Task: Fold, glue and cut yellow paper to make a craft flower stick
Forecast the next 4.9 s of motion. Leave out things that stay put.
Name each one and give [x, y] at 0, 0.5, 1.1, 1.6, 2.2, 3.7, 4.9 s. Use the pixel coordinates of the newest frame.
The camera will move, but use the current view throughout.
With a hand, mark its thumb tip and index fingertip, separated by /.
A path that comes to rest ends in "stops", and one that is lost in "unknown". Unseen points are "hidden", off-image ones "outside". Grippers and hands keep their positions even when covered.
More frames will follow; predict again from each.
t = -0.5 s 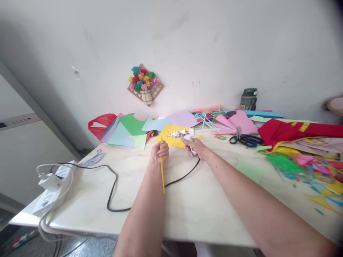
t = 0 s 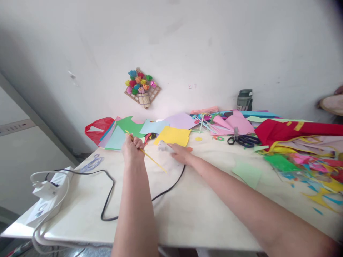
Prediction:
white hot glue gun: [166, 148] [160, 151] [152, 155] stops
yellow paper stick: [146, 154] [172, 154] [183, 171] [183, 173] [182, 173] [182, 169] [182, 169]
left hand: [130, 133]/[134, 136] [162, 124]/[162, 130] [184, 141]/[182, 145] [185, 144]/[183, 147] [187, 146]/[185, 148] [192, 148]/[189, 151] [193, 148]/[189, 151]

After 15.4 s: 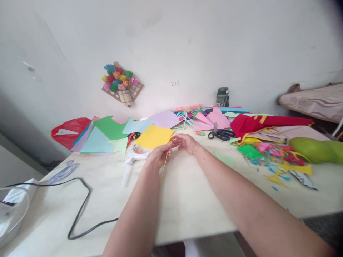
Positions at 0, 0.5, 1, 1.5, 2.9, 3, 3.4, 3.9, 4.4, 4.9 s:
right hand: [177, 135]/[172, 139] [176, 136]/[173, 140] [174, 140]/[173, 141] [174, 141]/[174, 142] [173, 139]/[173, 141] [173, 140]/[173, 141] [173, 138]/[172, 141] [172, 138]/[172, 142] [175, 137]/[175, 138] [172, 141]/[170, 140]

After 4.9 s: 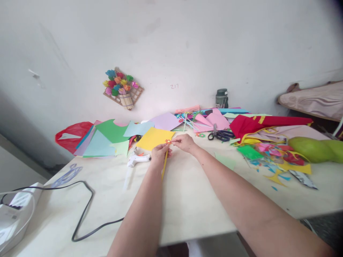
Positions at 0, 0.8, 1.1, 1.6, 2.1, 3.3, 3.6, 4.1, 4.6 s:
yellow paper stick: [165, 161] [166, 162] [165, 161] [162, 168] [162, 162] [167, 158] [164, 154] [171, 132] [186, 124]
small orange paper flower: [168, 142] [169, 142] [168, 141] [164, 138] [152, 135] [157, 132] [149, 132] [159, 113] [184, 107]
left hand: [171, 144]/[169, 146] [171, 144]/[169, 147] [170, 143]/[168, 146] [165, 141]/[164, 144] [156, 138]/[155, 140] [162, 140]/[165, 142] [157, 139]/[158, 141] [155, 137]/[158, 138] [169, 141]/[171, 146]
right hand: [173, 143]/[170, 142] [175, 140]/[173, 141] [183, 135]/[180, 134] [169, 148]/[168, 152] [159, 156]/[163, 158] [165, 152]/[167, 153] [163, 154]/[164, 156] [174, 139]/[176, 142] [186, 135]/[186, 136]

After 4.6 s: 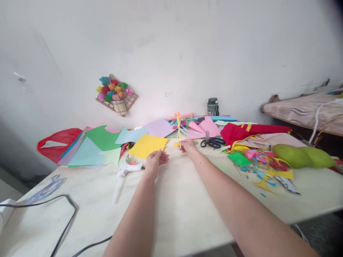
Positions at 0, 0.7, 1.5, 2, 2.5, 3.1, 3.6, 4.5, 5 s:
small yellow paper flower: [176, 144] [176, 144] [176, 144] [172, 145] [169, 146] [174, 151] [165, 150] [162, 153] [162, 153]
left hand: [163, 149]/[165, 154] [168, 152]/[168, 155] [169, 156]/[166, 162] [169, 156]/[167, 162] [165, 157]/[167, 155] [148, 151]/[150, 154] [146, 151]/[148, 150] [162, 150]/[162, 154] [161, 151]/[161, 154]
right hand: [179, 142]/[179, 143] [183, 137]/[183, 137] [178, 142]/[177, 143] [179, 145]/[177, 145] [172, 144]/[173, 146] [180, 149]/[178, 145] [167, 152]/[164, 151] [161, 151]/[166, 151] [163, 151]/[166, 150]

